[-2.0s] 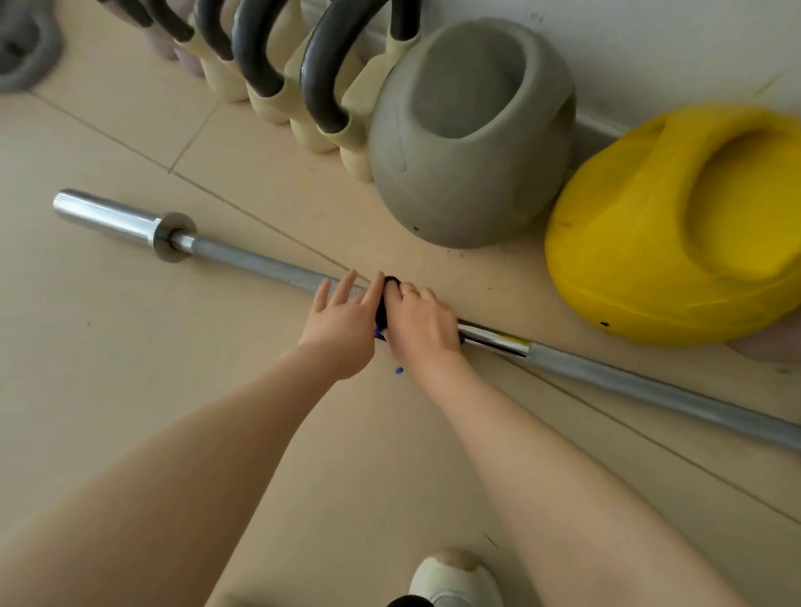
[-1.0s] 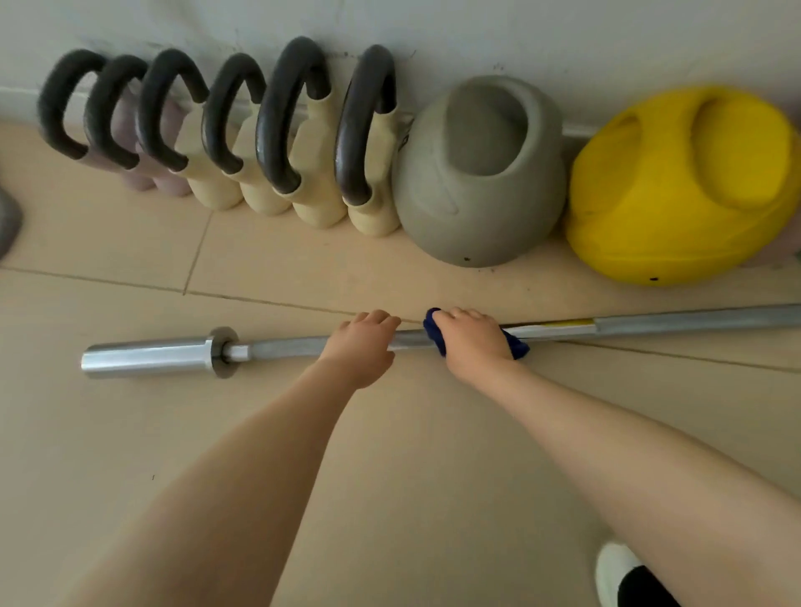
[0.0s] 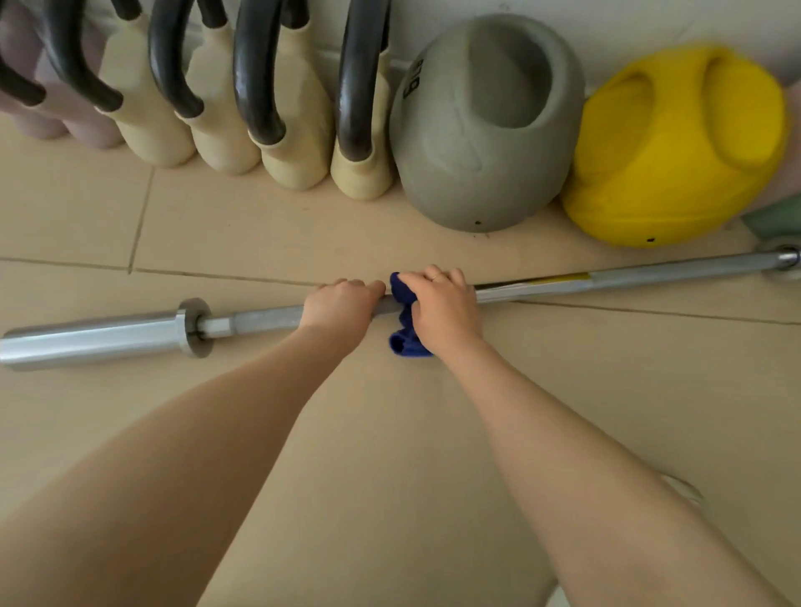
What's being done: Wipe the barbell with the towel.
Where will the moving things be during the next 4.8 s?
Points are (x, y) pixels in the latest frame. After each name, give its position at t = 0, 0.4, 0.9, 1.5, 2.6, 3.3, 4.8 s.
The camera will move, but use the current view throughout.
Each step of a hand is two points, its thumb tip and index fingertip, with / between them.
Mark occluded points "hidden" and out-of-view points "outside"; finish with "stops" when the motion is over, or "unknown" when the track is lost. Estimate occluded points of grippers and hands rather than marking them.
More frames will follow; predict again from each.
steel barbell: (533, 288) (529, 284) (544, 280) (539, 281) (536, 279) (526, 282) (500, 289)
blue towel: (407, 319) (407, 307) (465, 301) (437, 318) (430, 304) (338, 322) (345, 315)
left hand: (360, 299)/(372, 284) (358, 300)/(376, 286) (351, 296)/(370, 292) (358, 297)/(373, 289) (365, 294)/(372, 285) (297, 316)/(304, 269) (205, 327)/(216, 297)
right hand: (427, 299)/(405, 280) (418, 298)/(400, 281) (475, 295)/(465, 275) (452, 296)/(439, 284) (443, 302)/(439, 285) (340, 306)/(335, 307) (350, 303)/(357, 283)

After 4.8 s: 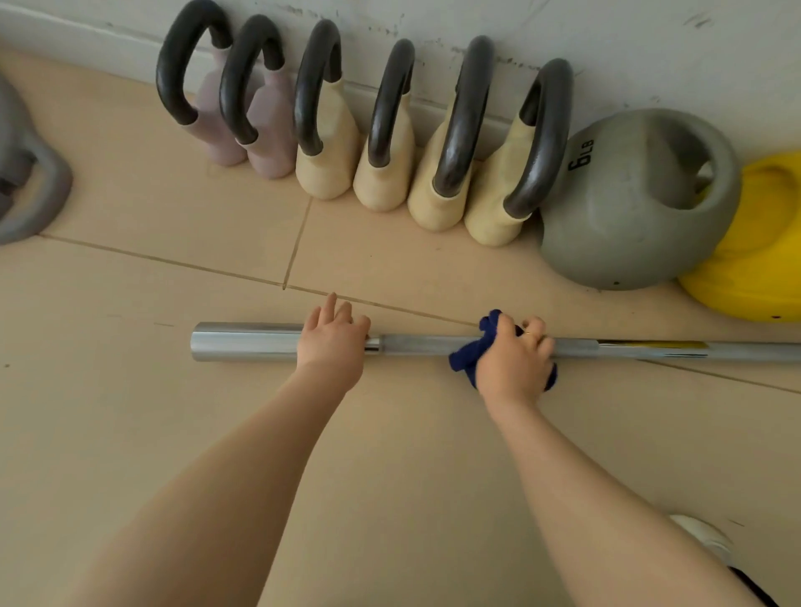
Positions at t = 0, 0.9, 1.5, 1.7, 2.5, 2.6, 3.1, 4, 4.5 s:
steel barbell: (651, 349) (660, 335) (654, 357) (647, 363) (609, 338) (607, 337) (594, 365) (524, 395) (517, 405)
blue towel: (477, 352) (540, 336) (418, 350) (391, 332) (284, 349) (310, 349) (313, 383) (337, 395) (309, 407)
left hand: (354, 348)/(361, 321) (404, 315)/(413, 308) (321, 364)/(316, 311) (261, 375)/(249, 327) (197, 337)/(219, 334) (191, 340)/(211, 332) (200, 364)/(205, 355) (200, 384)/(187, 392) (197, 394)/(186, 400)
right hand: (485, 342)/(489, 323) (553, 343)/(557, 316) (427, 368)/(418, 336) (400, 328)/(392, 296) (300, 340)/(286, 319) (328, 317)/(312, 303) (317, 348)/(305, 347) (321, 357)/(294, 359) (290, 371)/(259, 374)

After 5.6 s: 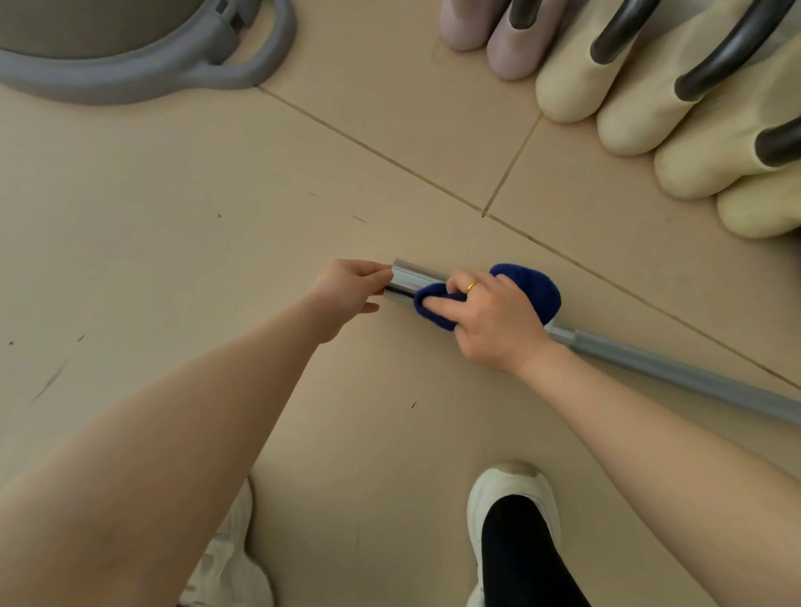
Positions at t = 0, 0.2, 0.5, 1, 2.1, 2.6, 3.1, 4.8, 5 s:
steel barbell: (751, 397) (763, 395) (765, 398) (767, 394) (758, 422) (764, 465) (785, 469) outside outside
blue towel: (518, 289) (486, 313) (480, 296) (466, 282) (476, 302) (462, 322) (414, 306) (461, 310) (479, 312)
left hand: (388, 272)/(394, 271) (388, 265)/(398, 266) (390, 271)/(402, 270) (358, 239)/(390, 262) (384, 271)/(391, 288) (384, 357)/(400, 267) (384, 336)/(390, 270) (420, 266)/(423, 233) (413, 252)/(418, 225)
right hand: (465, 312)/(434, 309) (486, 271)/(462, 276) (416, 300)/(409, 288) (436, 321)/(423, 299) (414, 300)/(415, 295) (413, 317)/(407, 310) (395, 334)/(388, 313) (479, 303)/(464, 291) (499, 300)/(480, 291)

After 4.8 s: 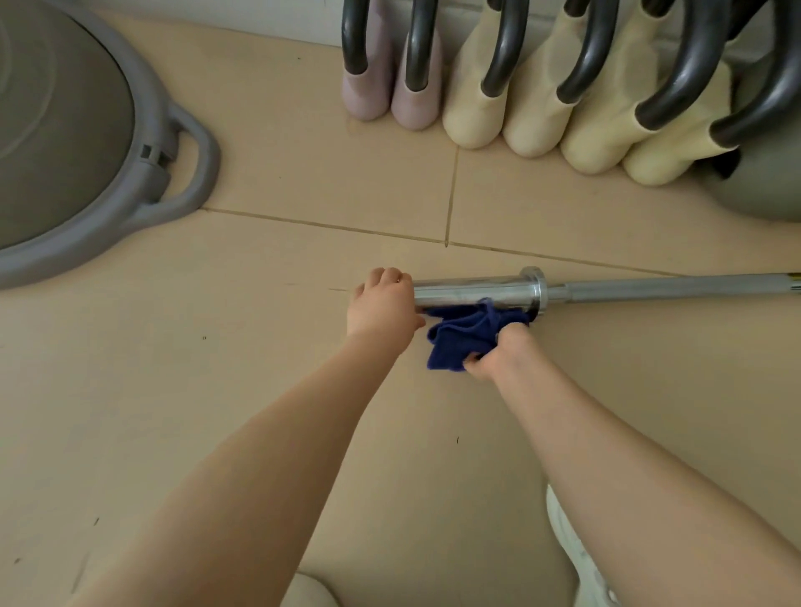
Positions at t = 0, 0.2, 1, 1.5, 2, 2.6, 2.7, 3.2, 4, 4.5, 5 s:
steel barbell: (789, 283) outside outside outside outside outside outside outside outside outside outside
blue towel: (466, 334) (480, 329) (594, 360) (584, 270) (585, 268) (603, 279) (690, 266) (757, 267) (772, 287) (684, 298) (600, 291)
left hand: (413, 310)/(403, 280) (402, 300)/(397, 275) (405, 301)/(406, 254) (550, 287)/(553, 269) (526, 315)/(535, 282) (526, 291)/(546, 263) (526, 290)/(546, 263) (586, 305)/(619, 261) (578, 309)/(613, 261) (589, 307)/(615, 263) (539, 306)/(545, 247)
right hand: (477, 322)/(462, 317) (493, 312)/(473, 311) (597, 309)/(602, 318) (557, 291)/(555, 264) (600, 289)/(585, 272) (637, 300)/(618, 274) (699, 287)/(682, 265) (742, 284)/(738, 269) (777, 285)/(768, 268) (695, 295)/(680, 273) (610, 298)/(597, 276)

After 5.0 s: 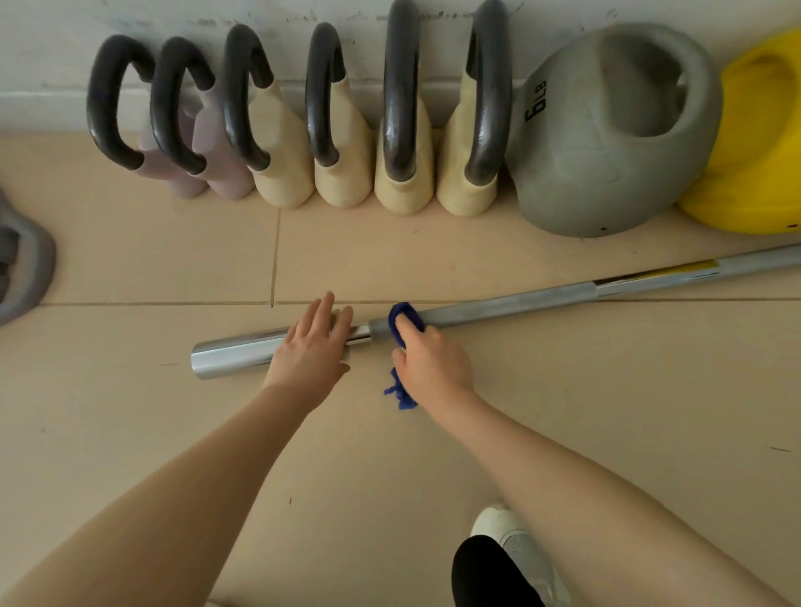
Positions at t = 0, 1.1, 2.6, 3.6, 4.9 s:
steel barbell: (656, 278) (636, 280) (653, 258) (654, 253) (649, 355)
blue towel: (403, 335) (446, 319) (547, 286) (510, 284) (407, 378)
left hand: (345, 358)/(344, 300) (326, 334)/(332, 284) (419, 331)/(429, 279) (386, 298)/(399, 255) (353, 420)/(359, 357)
right hand: (409, 342)/(403, 320) (449, 323)/(451, 311) (568, 286)/(563, 265) (497, 294)/(491, 271) (414, 362)/(413, 357)

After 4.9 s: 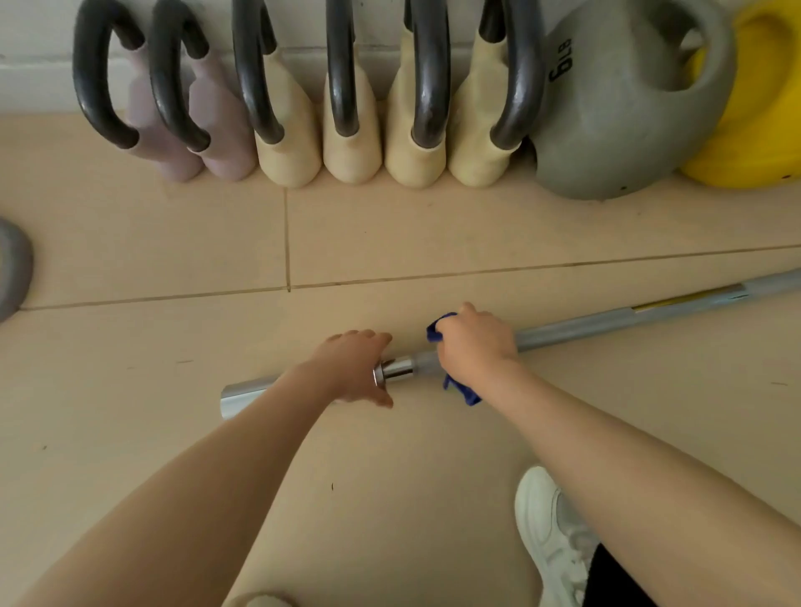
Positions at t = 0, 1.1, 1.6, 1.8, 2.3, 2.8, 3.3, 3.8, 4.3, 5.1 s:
steel barbell: (688, 303) (700, 312) (704, 305) (702, 293) (703, 288) (702, 276) (687, 258) (696, 250) (686, 242) (674, 234)
blue towel: (444, 350) (458, 351) (544, 322) (532, 314) (591, 298) (568, 294) (553, 282) (584, 265) (546, 263) (403, 302)
left hand: (394, 397)/(389, 335) (393, 405)/(384, 336) (393, 387)/(375, 318) (383, 363)/(373, 295) (424, 403)/(436, 353) (442, 363)/(449, 302) (441, 334)/(434, 272) (447, 336)/(435, 270) (448, 320)/(435, 258) (379, 318)/(372, 265)
right hand: (452, 334)/(447, 329) (482, 351)/(472, 346) (551, 322)/(539, 318) (542, 321)/(531, 317) (597, 312)/(583, 298) (583, 308)/(567, 295) (585, 285)/(566, 276) (600, 281)/(580, 265) (554, 285)/(542, 260) (422, 318)/(404, 290)

